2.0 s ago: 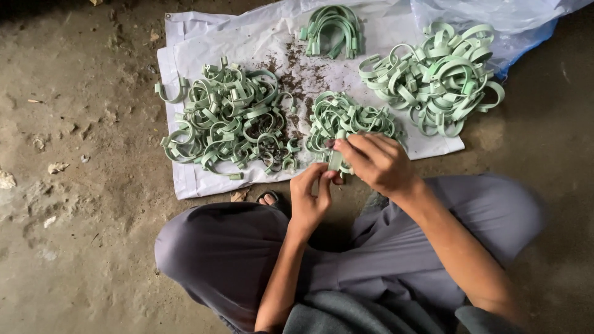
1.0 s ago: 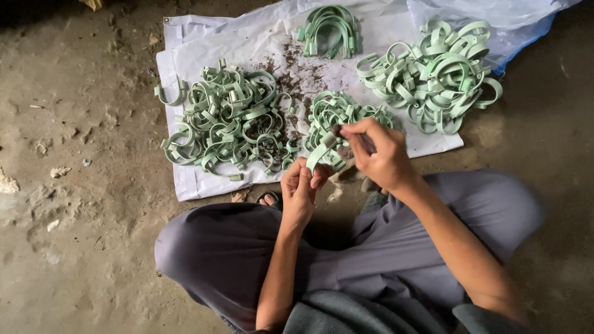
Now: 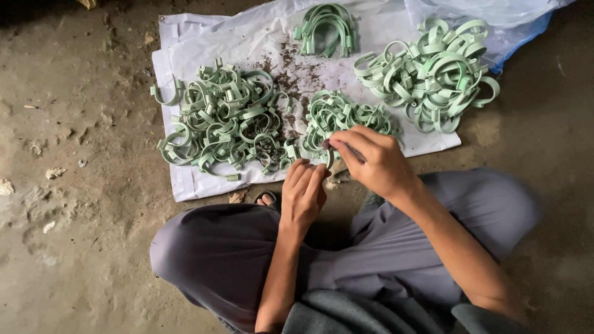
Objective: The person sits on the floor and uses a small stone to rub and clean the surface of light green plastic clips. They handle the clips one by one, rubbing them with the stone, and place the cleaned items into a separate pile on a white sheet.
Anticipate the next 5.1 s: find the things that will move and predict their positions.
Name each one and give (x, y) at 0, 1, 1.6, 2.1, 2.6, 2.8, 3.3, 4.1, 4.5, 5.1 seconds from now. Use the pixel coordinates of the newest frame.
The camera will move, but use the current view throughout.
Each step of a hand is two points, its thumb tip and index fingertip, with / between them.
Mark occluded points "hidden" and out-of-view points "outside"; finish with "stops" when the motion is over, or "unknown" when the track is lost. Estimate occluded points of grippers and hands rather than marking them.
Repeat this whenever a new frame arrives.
light green curved plastic clip: (329, 158) (337, 159) (340, 155) (339, 155) (331, 153) (324, 151) (322, 152) (319, 145) (328, 157) (325, 156)
dirty brownish cleaning rag: (347, 154) (351, 168) (361, 145) (356, 147) (348, 165) (345, 167) (342, 163) (340, 166) (336, 155) (337, 159)
left hand: (324, 173)/(327, 168) (331, 177)/(333, 181) (338, 175)/(341, 167) (341, 171)/(349, 177) (334, 167)/(337, 173) (328, 165)/(331, 168) (324, 165)/(328, 172) (326, 169)/(323, 167) (332, 173)/(330, 176) (326, 168)/(331, 175)
right hand: (333, 141)/(329, 141) (329, 148)/(324, 135) (350, 127)/(340, 118) (342, 130)/(332, 122) (320, 147)/(336, 140) (319, 154)/(327, 155) (329, 147)/(330, 139) (325, 157)/(318, 155) (336, 142)/(323, 138) (341, 139)/(328, 134)

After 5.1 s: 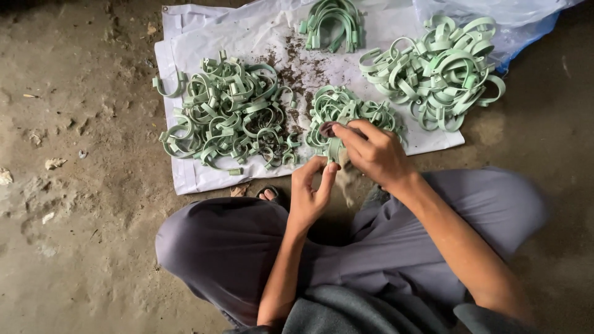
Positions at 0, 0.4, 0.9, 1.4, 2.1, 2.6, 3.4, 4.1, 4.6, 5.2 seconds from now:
light green curved plastic clip: (333, 150) (334, 153) (334, 164) (332, 156) (318, 148) (310, 155) (331, 161) (331, 141) (336, 152) (340, 150)
dirty brownish cleaning rag: (344, 154) (354, 152) (345, 145) (345, 167) (362, 152) (331, 170) (344, 163) (341, 159) (351, 166) (362, 152)
left hand: (334, 163)/(339, 169) (337, 168)/(319, 142) (324, 162)/(338, 167) (324, 165)/(333, 169) (331, 163)/(328, 159) (316, 162)/(303, 138) (341, 169)/(337, 158) (333, 162)/(338, 159) (337, 163)/(342, 165) (338, 166)/(345, 162)
right hand: (348, 134)/(336, 129) (341, 136)/(337, 134) (341, 141)/(324, 136) (343, 137)/(334, 134) (367, 122)/(359, 120) (331, 154)/(322, 150) (353, 144)/(350, 160) (348, 152)/(332, 159) (347, 142)/(341, 149) (354, 130)/(350, 124)

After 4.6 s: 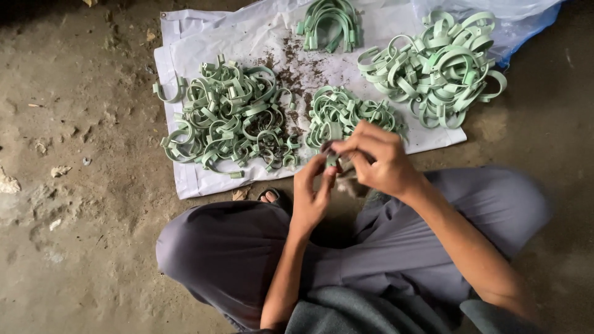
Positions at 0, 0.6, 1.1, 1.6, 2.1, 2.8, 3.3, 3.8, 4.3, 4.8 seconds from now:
dirty brownish cleaning rag: (348, 167) (357, 153) (348, 158) (355, 158) (342, 168) (351, 161) (350, 167) (354, 173) (358, 168) (366, 167)
left hand: (334, 164)/(340, 167) (335, 168)/(342, 163) (328, 170)/(336, 160) (332, 172)/(338, 162) (327, 166)/(336, 157) (324, 159)/(334, 161) (322, 161)/(332, 164) (323, 162)/(332, 164) (325, 162)/(333, 173) (326, 168)/(335, 178)
right hand: (343, 144)/(337, 150) (348, 131)/(345, 126) (339, 154)/(334, 155) (334, 157)/(332, 139) (333, 158)/(328, 158) (331, 147)/(330, 146) (329, 155)/(326, 158) (339, 142)/(337, 144) (339, 143)/(338, 146) (345, 145)/(341, 151)

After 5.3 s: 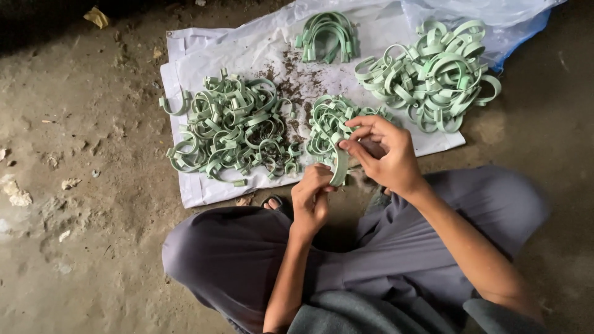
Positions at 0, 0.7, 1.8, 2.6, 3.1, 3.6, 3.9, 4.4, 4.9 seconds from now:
light green curved plastic clip: (340, 161) (333, 161) (321, 161) (335, 165) (329, 171) (332, 169) (314, 162) (316, 162) (327, 165)
dirty brownish cleaning rag: (367, 158) (362, 174) (353, 164) (362, 160) (348, 165) (350, 160) (356, 165) (351, 166) (351, 177)
left hand: (333, 181)/(339, 186) (326, 184)/(344, 180) (314, 166)/(324, 167) (322, 166)/(332, 169) (324, 167)/(335, 168) (326, 166)/(335, 171) (331, 165)/(331, 170) (332, 168)/(333, 167) (315, 174)/(328, 178)
right hand: (343, 142)/(345, 128) (352, 137)/(343, 137) (338, 157)/(337, 152) (348, 141)/(344, 142) (334, 152)/(331, 150) (341, 146)/(337, 145) (344, 153)/(339, 150) (357, 143)/(344, 143) (341, 146)/(342, 121)

